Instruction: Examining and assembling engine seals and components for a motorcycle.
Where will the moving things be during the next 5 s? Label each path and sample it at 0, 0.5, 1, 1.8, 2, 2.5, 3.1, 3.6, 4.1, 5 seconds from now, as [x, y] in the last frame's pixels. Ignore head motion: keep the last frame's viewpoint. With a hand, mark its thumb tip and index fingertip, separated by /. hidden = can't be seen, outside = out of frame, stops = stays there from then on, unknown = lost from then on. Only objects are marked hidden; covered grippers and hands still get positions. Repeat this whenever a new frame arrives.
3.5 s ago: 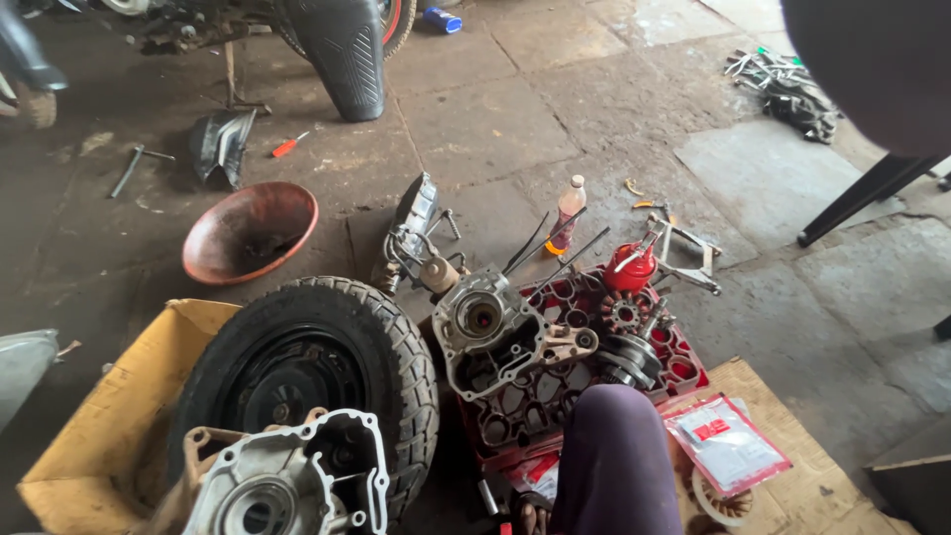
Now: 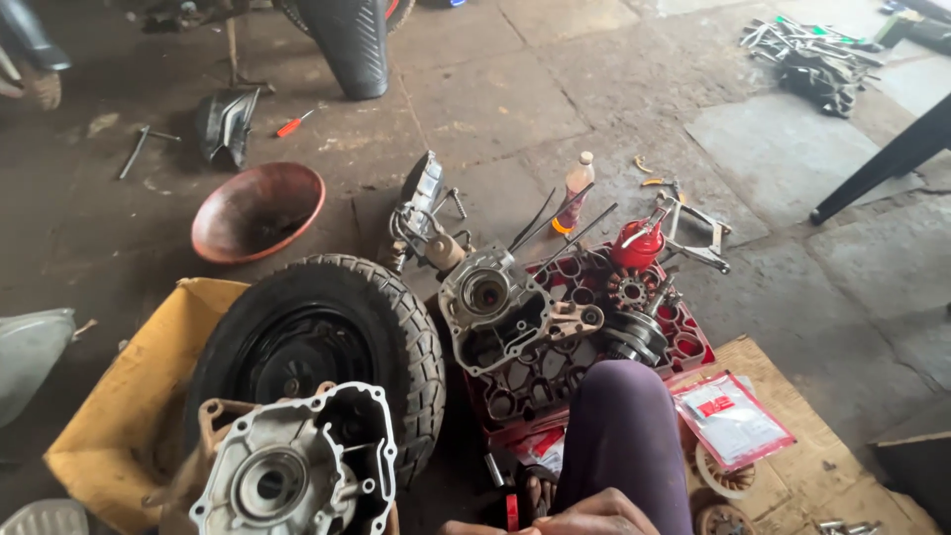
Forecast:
right hand: outside/[552, 505] [550, 529]/[545, 504] outside/[545, 509] outside/[541, 516] outside/[541, 525] outside/[558, 524] outside outside outside outside

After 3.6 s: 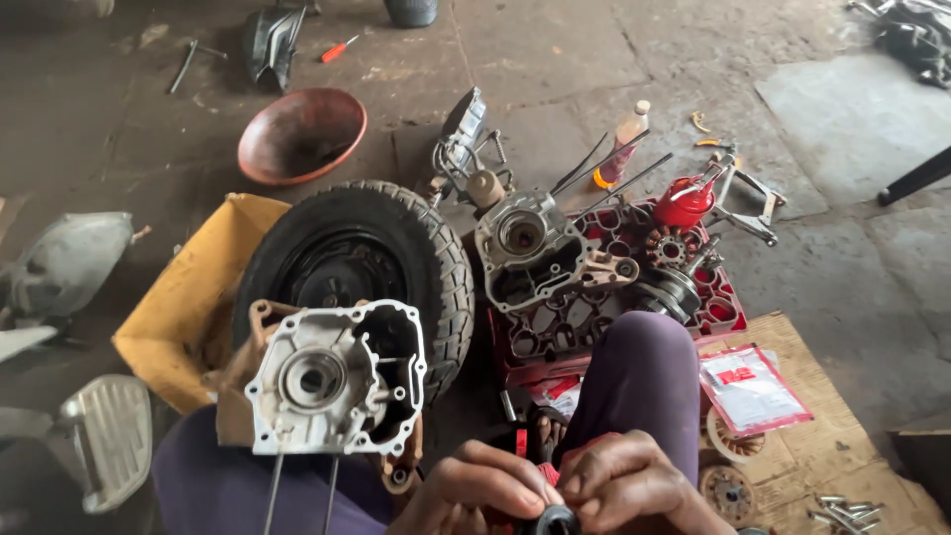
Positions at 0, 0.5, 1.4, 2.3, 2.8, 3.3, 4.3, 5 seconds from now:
small grey-faced oil seal ring: hidden hidden [529, 497] [514, 269] [510, 272] [520, 287] [531, 287] [534, 288]
small black rubber oil seal: [559, 525] [563, 520] [550, 498] [540, 263] [535, 269] [539, 288] stops
left hand: [499, 521]/[521, 498] [476, 504]/[529, 493] [532, 518]/[520, 465] [511, 276]/[510, 253] [492, 272]/[520, 261] [497, 279]/[537, 273] [530, 291]/[537, 267] [539, 304]/[525, 268]
right hand: [590, 524]/[594, 502] outside/[610, 534] [567, 519]/[585, 477] [556, 273]/[551, 257] [552, 280]/[545, 259] [557, 294]/[552, 276] [545, 303]/[547, 276] [540, 312]/[547, 277]

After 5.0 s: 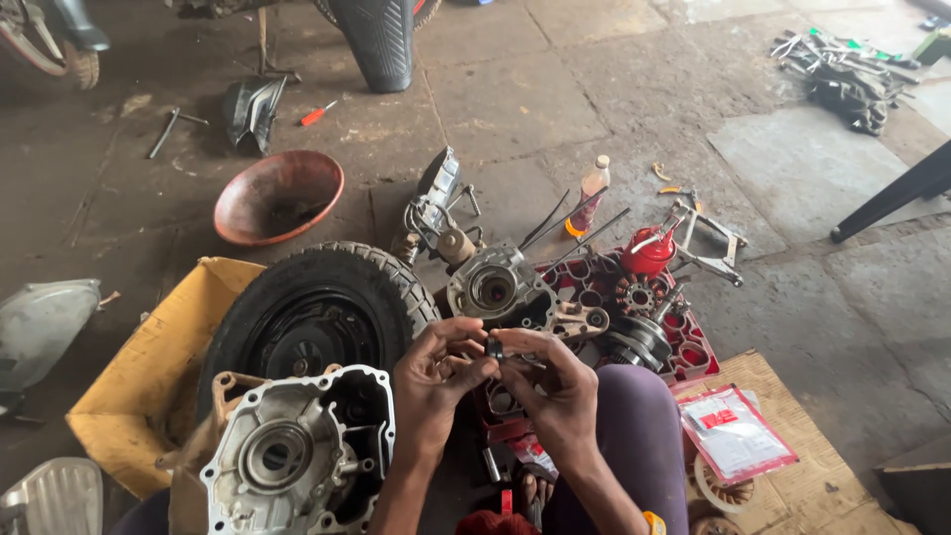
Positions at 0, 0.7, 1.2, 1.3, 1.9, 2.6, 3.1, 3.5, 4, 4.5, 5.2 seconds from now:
small grey-faced oil seal ring: [490, 346] [491, 356] [479, 350] [483, 355] [512, 402] [512, 402] [514, 394] [514, 389] [515, 386] [521, 372] [523, 364]
small black rubber oil seal: [498, 348] [498, 356] [529, 339] [529, 339] [534, 338] [534, 342] [535, 343] [536, 341] [536, 340] [541, 338] [545, 337]
left hand: [495, 364]/[481, 326] [497, 379]/[491, 336] [457, 347]/[496, 347] [459, 350]/[499, 353] [485, 374]/[530, 408] [485, 368]/[528, 410] [487, 368]/[532, 396] [485, 372]/[529, 380] [485, 376]/[527, 373] [505, 382]/[516, 346] [509, 378]/[513, 341]
right hand: [498, 371]/[503, 334] [502, 377]/[507, 347] [522, 359]/[537, 330] [522, 358]/[537, 329] [530, 357]/[541, 328] [531, 359]/[538, 329] [533, 359]/[540, 329] [535, 357]/[541, 329] [534, 356]/[541, 329] [541, 352]/[546, 325] [545, 355]/[546, 324]

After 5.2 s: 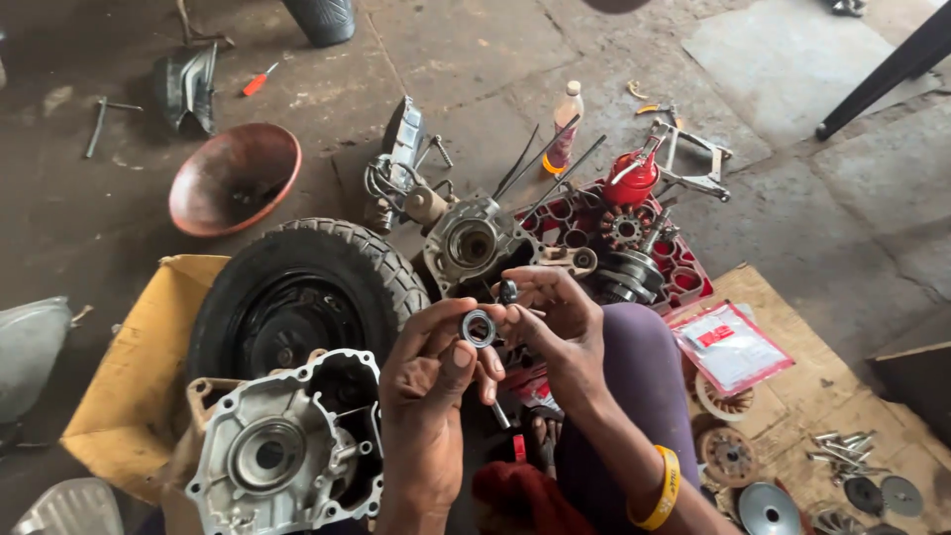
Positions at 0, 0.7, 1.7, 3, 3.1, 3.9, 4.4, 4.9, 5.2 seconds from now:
small grey-faced oil seal ring: [478, 328] [459, 340] [465, 344] hidden hidden [425, 353] [424, 353] [435, 356] [435, 356]
small black rubber oil seal: [508, 291] [500, 292] [498, 293] [472, 303] [480, 307] [493, 320] stops
left hand: [462, 347]/[467, 303] [422, 343]/[469, 318] [435, 330]/[480, 325] [457, 308]/[457, 296] [456, 311]/[458, 301] [469, 323]/[476, 304] [470, 328]/[470, 307] [482, 340]/[476, 305] [484, 345]/[475, 309]
right hand: [510, 311]/[509, 277] [500, 312]/[502, 276] [501, 311]/[501, 277] [488, 326]/[478, 264] [481, 330]/[477, 275] [487, 346]/[502, 306] [493, 341]/[496, 292] [503, 336]/[495, 273] [507, 334]/[513, 270]

